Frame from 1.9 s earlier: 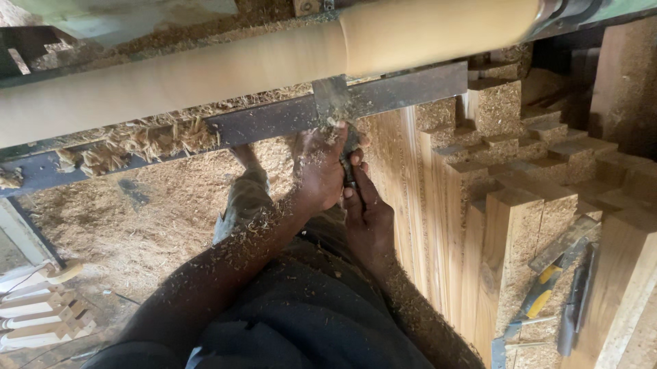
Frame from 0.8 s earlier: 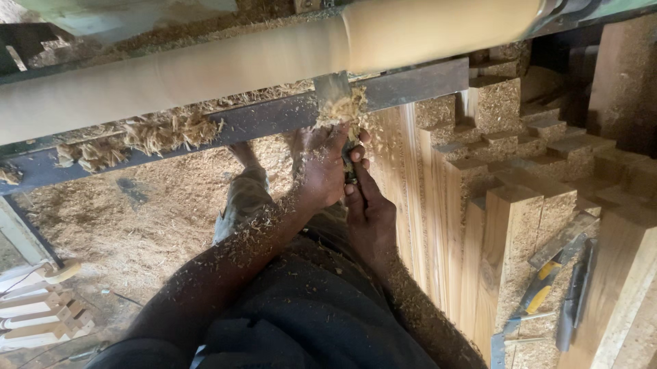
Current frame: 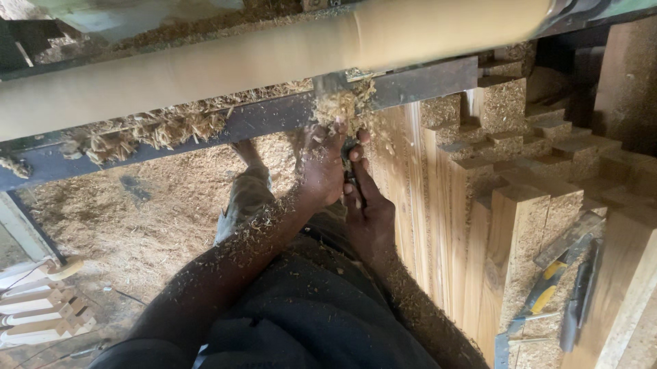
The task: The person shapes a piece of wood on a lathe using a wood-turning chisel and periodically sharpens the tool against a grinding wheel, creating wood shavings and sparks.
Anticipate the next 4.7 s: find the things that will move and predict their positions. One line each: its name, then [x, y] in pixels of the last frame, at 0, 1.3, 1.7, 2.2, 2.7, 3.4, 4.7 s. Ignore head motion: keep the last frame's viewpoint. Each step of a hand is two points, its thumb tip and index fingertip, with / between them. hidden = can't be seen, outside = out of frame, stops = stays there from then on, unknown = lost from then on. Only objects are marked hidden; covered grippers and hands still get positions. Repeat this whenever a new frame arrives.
wide flat wood-turning chisel: [343, 136] [334, 140] [327, 142] [321, 145] [314, 148] [297, 156] [355, 137]
left hand: [312, 143]/[350, 123] [330, 124]/[334, 131] [322, 122]/[328, 130] [313, 125]/[322, 130] [307, 126]/[320, 131] [287, 134]/[301, 141] [367, 156]/[368, 101]
right hand: [348, 182]/[358, 150] [338, 188]/[348, 160] [332, 189]/[341, 161] [324, 192]/[332, 165] [317, 194]/[326, 166] [298, 204]/[307, 176] [313, 179]/[330, 156]

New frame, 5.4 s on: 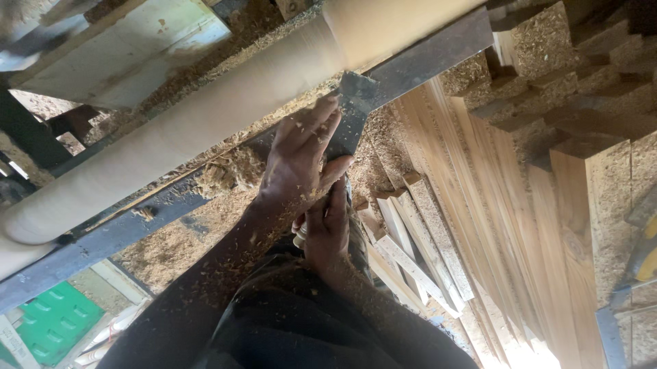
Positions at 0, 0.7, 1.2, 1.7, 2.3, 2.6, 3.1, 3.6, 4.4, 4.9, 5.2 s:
wide flat wood-turning chisel: [339, 149] [338, 148] [342, 148] [342, 148] [346, 148] [348, 149] [351, 150] [349, 151] [354, 148] stops
left hand: [354, 163]/[338, 113] [353, 159]/[337, 110] [358, 159]/[339, 110] [356, 152]/[338, 113] [360, 150]/[332, 107] [361, 151]/[335, 108] [363, 163]/[338, 117] [364, 164]/[338, 123] [367, 159]/[339, 116] [373, 154]/[342, 116] [376, 152]/[346, 120]
right hand: [311, 201]/[333, 170] [311, 198]/[329, 170] [317, 198]/[332, 169] [321, 198]/[339, 169] [328, 199]/[347, 169] [331, 200]/[341, 177] [337, 200]/[355, 167] [340, 202]/[357, 169] [345, 200]/[363, 169] [353, 202]/[366, 169] [356, 201]/[369, 169]

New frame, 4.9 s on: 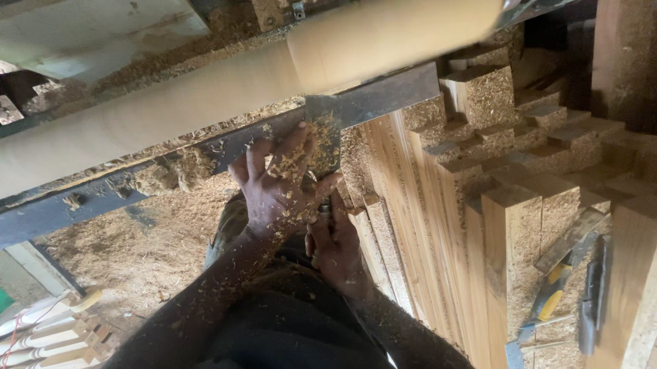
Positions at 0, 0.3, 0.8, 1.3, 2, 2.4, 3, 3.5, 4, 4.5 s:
wide flat wood-turning chisel: [325, 168] [327, 170] [324, 171] [323, 171] [321, 168] [322, 166] [320, 168] [318, 169] [312, 182] [159, 255]
left hand: [341, 174]/[314, 135] [344, 174]/[318, 140] [340, 175]/[311, 139] [338, 179]/[310, 142] [334, 175]/[313, 139] [330, 181]/[311, 149] [326, 185]/[308, 139] [328, 176]/[313, 135] [294, 211]/[288, 186] [157, 316]/[163, 303]
right hand: [316, 218]/[332, 187] [319, 218]/[335, 187] [316, 220]/[330, 186] [311, 216]/[329, 185] [303, 213]/[320, 187] [305, 215]/[319, 189] [303, 219]/[307, 225] [300, 216]/[293, 228] [293, 235]/[295, 237] [187, 293]/[174, 268]

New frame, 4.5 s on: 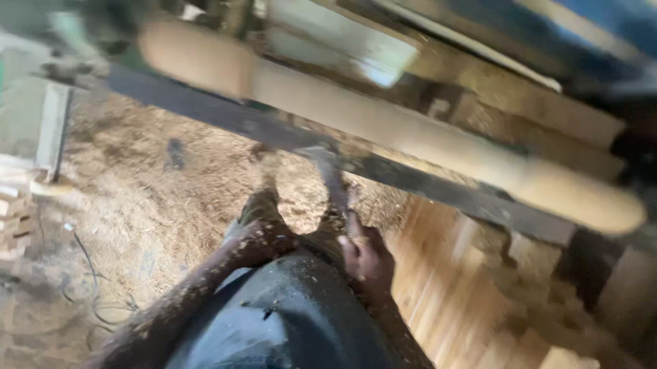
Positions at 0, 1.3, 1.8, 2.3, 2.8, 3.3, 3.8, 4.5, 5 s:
wide flat wood-turning chisel: [340, 200] [239, 168] [239, 168] [238, 170] [233, 170] [229, 171] [223, 174] [219, 175] [228, 176]
left hand: [292, 246]/[288, 240] [199, 138]/[229, 143] [201, 137]/[228, 144] [198, 135]/[227, 143] [197, 133]/[227, 142] [195, 132]/[224, 150] [189, 133]/[218, 144] [188, 131]/[216, 143] [196, 132]/[218, 154]
right hand: [342, 239]/[349, 216] [244, 196]/[247, 168] [244, 196]/[247, 167] [242, 198]/[249, 169] [233, 199]/[242, 173] [229, 202]/[239, 175] [222, 207]/[237, 181] [215, 212]/[232, 183] [224, 212]/[244, 186]

